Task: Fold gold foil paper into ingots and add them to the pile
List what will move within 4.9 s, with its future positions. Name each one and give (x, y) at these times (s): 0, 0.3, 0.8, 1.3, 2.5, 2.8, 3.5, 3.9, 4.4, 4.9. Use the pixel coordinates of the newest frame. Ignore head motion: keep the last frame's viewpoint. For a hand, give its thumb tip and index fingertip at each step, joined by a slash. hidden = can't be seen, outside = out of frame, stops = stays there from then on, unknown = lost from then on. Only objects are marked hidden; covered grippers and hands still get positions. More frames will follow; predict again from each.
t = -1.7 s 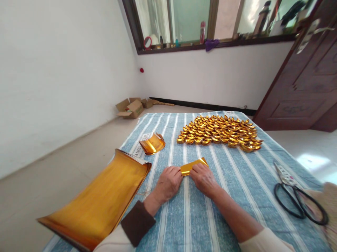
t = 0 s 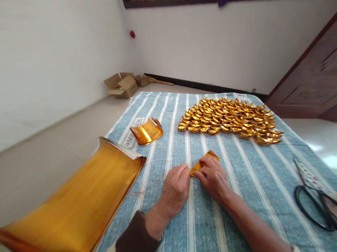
left hand: (190, 174)/(192, 174) (196, 191)/(200, 186) (197, 195)/(200, 183) (199, 193)/(200, 181) (199, 193)/(199, 179) (197, 193)/(198, 176) (198, 193)/(198, 178) stops

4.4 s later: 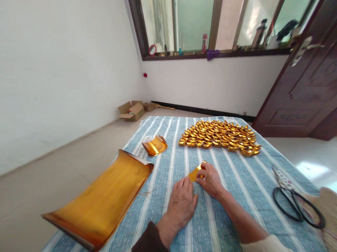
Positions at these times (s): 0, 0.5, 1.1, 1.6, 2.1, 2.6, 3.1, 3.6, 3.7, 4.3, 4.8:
small folded gold foil paper: (195, 174) (194, 174) (194, 174) (196, 172) (199, 172) (202, 171) (205, 174) (201, 172) stops
left hand: (195, 195)/(194, 183) (196, 193)/(195, 183) (187, 194)/(187, 182) (202, 199)/(197, 180) (201, 197)/(197, 180) (197, 191)/(197, 178) (194, 179)/(196, 175) (192, 169)/(195, 170) (192, 168)/(196, 169) (198, 171)/(198, 168) (195, 170)/(198, 168)
right hand: (198, 178)/(197, 179) (198, 177)/(198, 179) (198, 178)/(198, 178) (198, 178)/(199, 178) (202, 176)/(202, 172) (211, 165)/(209, 161) (213, 166)/(211, 167) (208, 171)/(207, 171) (208, 172)/(207, 172) (210, 174)/(211, 176) (209, 178)/(208, 179)

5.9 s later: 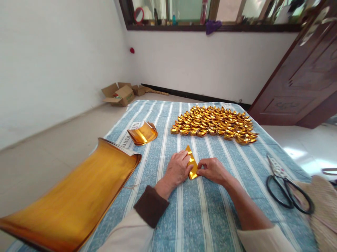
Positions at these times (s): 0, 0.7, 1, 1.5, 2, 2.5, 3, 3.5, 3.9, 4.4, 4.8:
small folded gold foil paper: (192, 165) (188, 168) (186, 168) (185, 167) (185, 166) (185, 164) stops
left hand: (192, 166)/(192, 161) (187, 168)/(194, 163) (187, 166)/(190, 169) (185, 187)/(188, 181) (185, 183)/(187, 179) (184, 176)/(187, 177) (180, 170)/(180, 175) (177, 169)/(178, 174) (177, 169)/(177, 174) (177, 171)/(177, 174) (178, 170)/(179, 171)
right hand: (198, 171)/(198, 172) (188, 182)/(185, 164) (187, 184)/(185, 166) (187, 186)/(185, 167) (187, 182)/(185, 167) (187, 182)/(186, 167) (186, 168)/(186, 169) stops

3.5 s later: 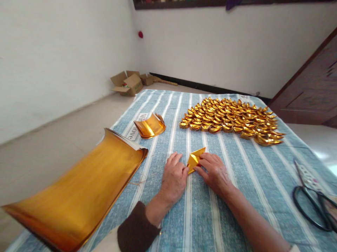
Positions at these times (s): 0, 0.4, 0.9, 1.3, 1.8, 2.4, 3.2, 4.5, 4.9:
left hand: (185, 167)/(186, 172) (185, 167)/(185, 172) (185, 168)/(185, 172) (186, 167)/(187, 169) (186, 166)/(189, 169) (191, 179)/(190, 170) (202, 191)/(191, 169) stops

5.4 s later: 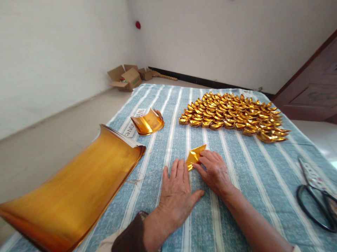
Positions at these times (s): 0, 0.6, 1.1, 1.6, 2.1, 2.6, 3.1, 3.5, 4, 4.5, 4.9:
left hand: (202, 189)/(188, 164) (202, 188)/(188, 165) (201, 189)/(188, 166) (201, 189)/(188, 165) (202, 189)/(188, 165) (201, 187)/(189, 165) (189, 167)/(188, 168) (188, 167)/(186, 165) (181, 173)/(185, 164) (179, 169)/(184, 163) (185, 161)/(186, 161)

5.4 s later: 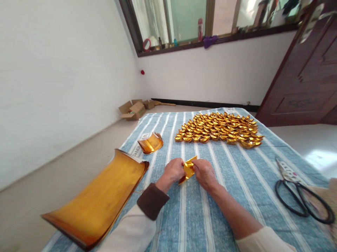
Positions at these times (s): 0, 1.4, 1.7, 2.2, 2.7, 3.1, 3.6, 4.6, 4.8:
left hand: (183, 175)/(184, 169) (187, 178)/(186, 183) (188, 178)/(187, 181) (186, 176)/(185, 181) (186, 175)/(186, 178) (187, 177)/(190, 176) (187, 176)/(189, 177) stops
right hand: (195, 165)/(191, 167) (198, 178)/(195, 178) (197, 177)/(195, 178) (195, 172)/(195, 171) (194, 173)/(194, 170) (194, 172)/(194, 170) (194, 172)/(194, 169) (193, 172)/(192, 174) (192, 174)/(190, 177)

